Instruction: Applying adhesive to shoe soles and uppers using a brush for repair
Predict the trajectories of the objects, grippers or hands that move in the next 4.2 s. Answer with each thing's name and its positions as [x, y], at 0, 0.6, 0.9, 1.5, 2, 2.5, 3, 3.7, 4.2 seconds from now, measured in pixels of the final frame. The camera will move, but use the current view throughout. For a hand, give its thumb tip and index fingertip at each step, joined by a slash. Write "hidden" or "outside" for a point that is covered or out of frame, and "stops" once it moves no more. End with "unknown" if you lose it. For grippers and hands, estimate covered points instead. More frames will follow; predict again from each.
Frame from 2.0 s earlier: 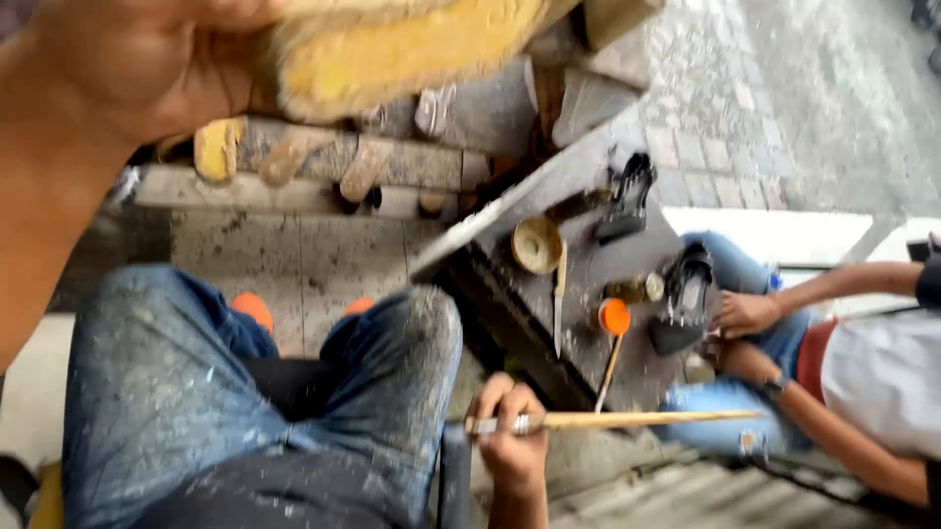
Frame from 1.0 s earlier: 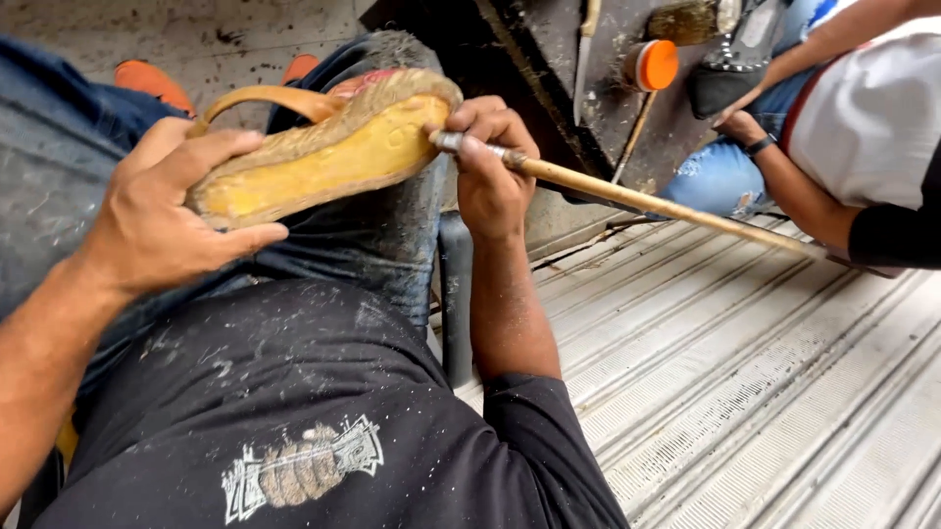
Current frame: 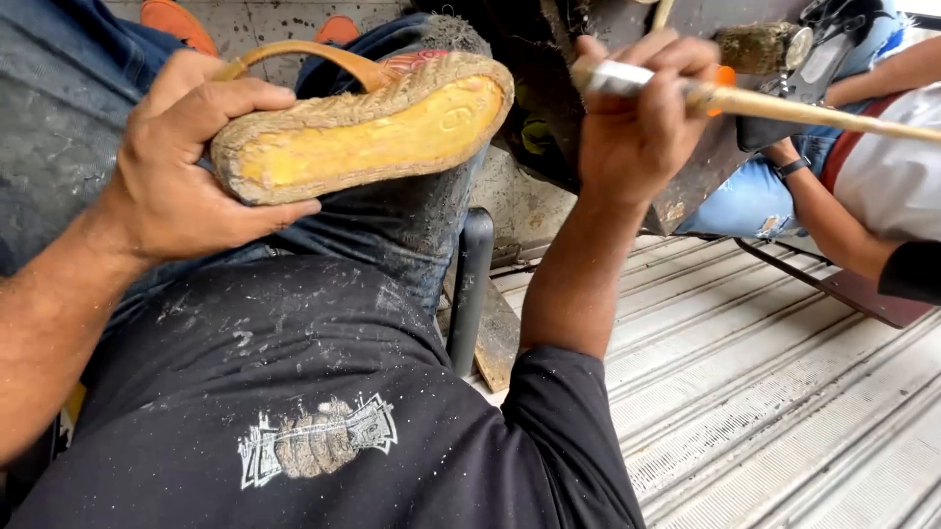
woven sandal with yellow sole: [365, 132] [387, 133] [379, 132] [376, 109] [387, 116] [379, 129] [379, 132] [390, 139] [380, 153]
long wooden-handled brush: [765, 106] [658, 126] [805, 177] [672, 167] [679, 165] outside outside [701, 157] [677, 189]
left hand: [312, 200]/[280, 98] [350, 203]/[342, 101] [340, 204]/[324, 91] [347, 192]/[307, 68] [353, 195]/[332, 72] [344, 208]/[312, 100] [340, 210]/[310, 105] [353, 213]/[326, 120] [345, 235]/[309, 144]
right hand: [660, 75]/[655, 75] [519, 147]/[522, 135] [679, 65]/[684, 58] [580, 108]/[593, 97] [592, 108]/[607, 91] outside outside [609, 104]/[635, 107] [534, 105]/[556, 107]

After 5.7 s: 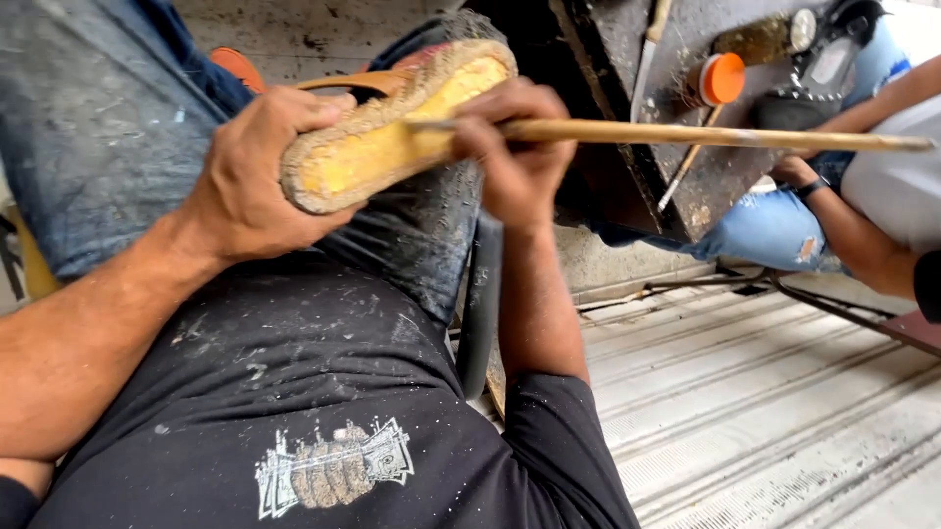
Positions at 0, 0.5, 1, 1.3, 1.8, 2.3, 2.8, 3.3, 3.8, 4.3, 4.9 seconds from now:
woven sandal with yellow sole: [397, 129] [388, 84] [407, 57] [414, 60] [422, 60] [427, 71] [439, 70] [421, 83] [416, 89] [419, 74] [423, 78]
long wooden-handled brush: [669, 134] [819, 86] outside [793, 16] [590, 167] [664, 128] [625, 178] [672, 144] [694, 88] [620, 102] [664, 158]
left hand: [362, 196]/[327, 105] [366, 162]/[332, 37] [371, 143]/[348, 21] [373, 128]/[365, 20] [397, 129]/[370, 37] [389, 142]/[371, 45] [407, 144]/[388, 52] [379, 151]/[356, 56] [366, 162]/[346, 64] [388, 149]/[356, 58] [379, 146]/[356, 45]
right hand: [475, 105]/[496, 106] outside outside outside [477, 105]/[509, 107] [554, 53]/[570, 62] [444, 95]/[478, 101] [506, 70]/[535, 74] [566, 52]/[583, 59] [449, 75]/[476, 81] [478, 67]/[501, 81]

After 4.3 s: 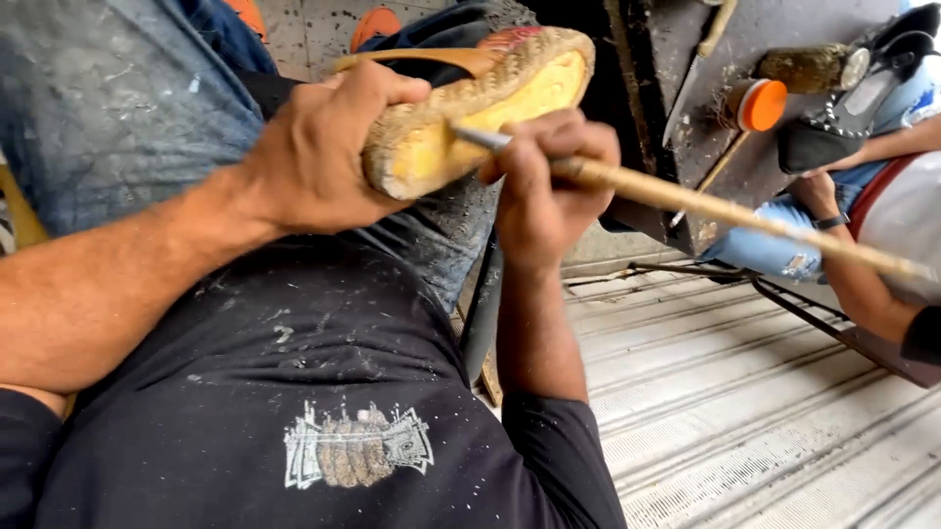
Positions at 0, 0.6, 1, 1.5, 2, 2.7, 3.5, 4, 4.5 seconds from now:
woven sandal with yellow sole: [478, 110] [481, 113] [460, 105] [422, 45] [464, 3] [491, 74] [421, 177] stops
long wooden-handled brush: [691, 203] [722, 262] [773, 150] outside [920, 25] [917, 45] [774, 132] [743, 147] [768, 106]
left hand: [435, 180]/[415, 88] [425, 175]/[416, 74] [395, 179]/[385, 65] [375, 102]/outside [408, 45]/outside [443, 17]/outside [459, 64]/[492, 55] [459, 74]/[491, 66] [457, 76]/[485, 63]
right hand: [520, 138]/[546, 146] [548, 127]/[571, 150] [634, 66]/[650, 87] outside outside outside [560, 111]/[588, 109] [515, 108]/[541, 110] [571, 82]/[596, 89]

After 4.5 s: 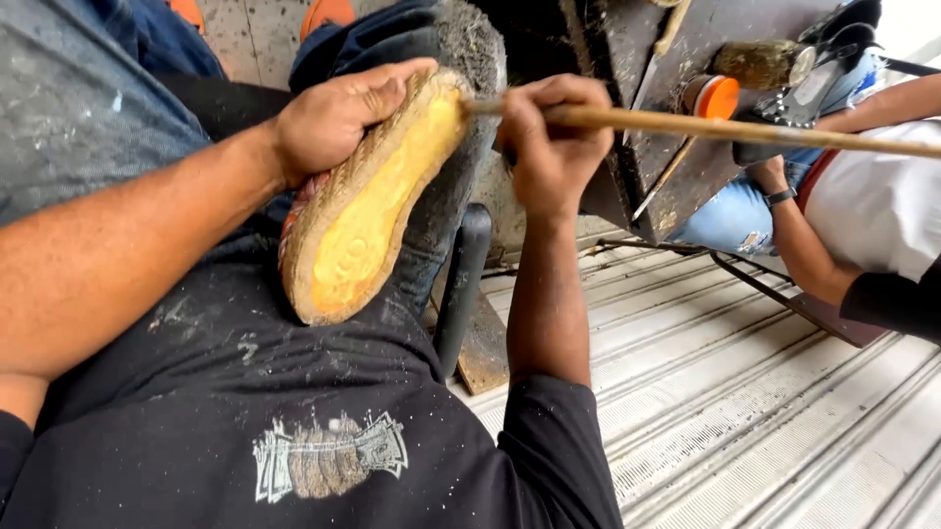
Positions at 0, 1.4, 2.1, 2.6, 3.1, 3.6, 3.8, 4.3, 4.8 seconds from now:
long wooden-handled brush: [703, 128] hidden [783, 129] [651, 256] [595, 332] [651, 260] [656, 310] [676, 269] [666, 244]
left hand: [401, 92]/[431, 72] [326, 149]/[332, 146] [337, 142]/[386, 171] [326, 167]/[391, 174] [346, 169]/[404, 179] [337, 168]/[385, 175] [326, 168]/[379, 173] [323, 176]/[373, 174] [325, 168]/[377, 175]
right hand: [515, 101]/[540, 109] outside/[704, 18] [748, 67]/[738, 64] [479, 171]/[505, 177] [411, 247]/[437, 261] [462, 209]/[478, 232] [482, 198]/[494, 228] [522, 184]/[539, 198] [497, 163]/[517, 179]

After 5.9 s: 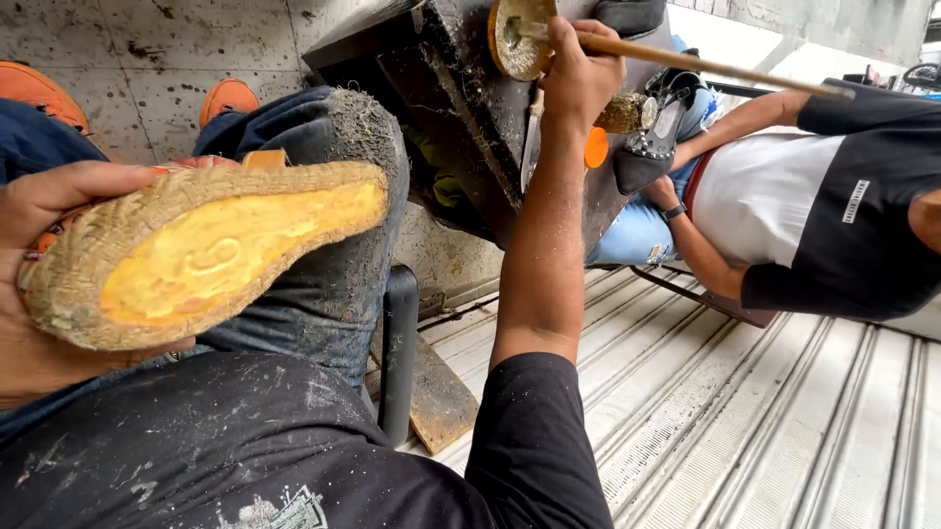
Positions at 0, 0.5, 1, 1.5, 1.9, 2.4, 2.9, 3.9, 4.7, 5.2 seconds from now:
woven sandal with yellow sole: [206, 247] [232, 254] [239, 293] [236, 299] [249, 303] [252, 304] [245, 279] [224, 288] [238, 283] [248, 280]
long wooden-handled brush: [684, 62] [567, 225] [529, 291] [491, 332] [493, 337] [463, 394] [534, 265] [679, 91] [626, 234] [513, 373]
left hand: [192, 350]/[150, 177] [229, 347]/[145, 194] [233, 357]/[161, 260] [238, 356]/[163, 269] [253, 354]/[184, 271] [262, 361]/[192, 275] [232, 342]/[154, 268] [241, 366]/[183, 233] unknown
right hand: [558, 21]/[568, 31] [464, 179]/[500, 187] [380, 218]/[407, 227] [305, 284]/[346, 289] [321, 299]/[365, 297] [279, 396]/[321, 401] [387, 207]/[412, 215] [538, 50]/[555, 69] [477, 163]/[477, 168] [322, 337]/[362, 321]

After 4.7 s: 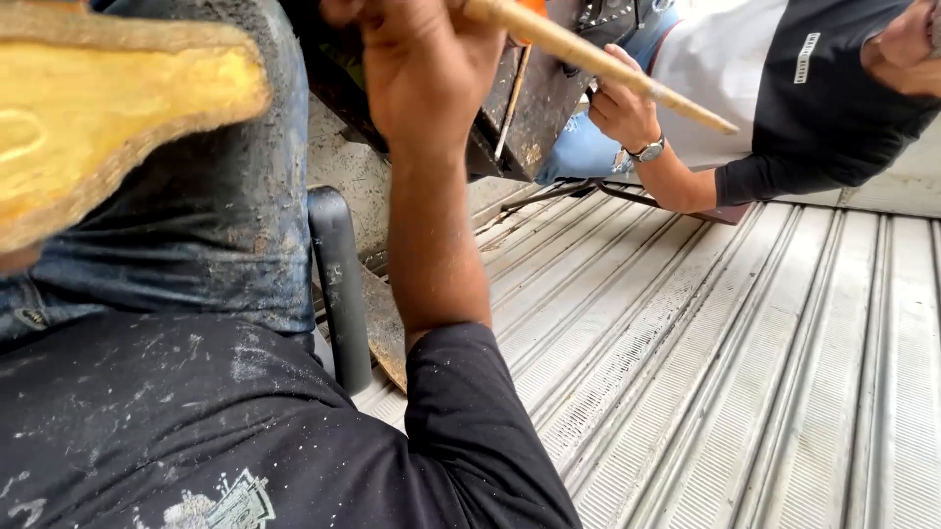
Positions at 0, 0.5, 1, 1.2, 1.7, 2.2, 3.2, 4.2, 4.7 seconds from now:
woven sandal with yellow sole: [111, 164] [118, 153] [125, 158] [118, 171] [135, 159] [124, 178] [125, 148] [124, 162] [81, 106]
long wooden-handled brush: [595, 59] [475, 217] [425, 246] [488, 143] [443, 237] [447, 157] [452, 309] [429, 232] outside
right hand: outside [222, 200]/[272, 175] [147, 291]/[216, 262] [220, 93]/[278, 93] [194, 294]/[242, 276] [201, 110]/[254, 126] [256, 311]/[281, 316] [188, 158]/[229, 171] outside

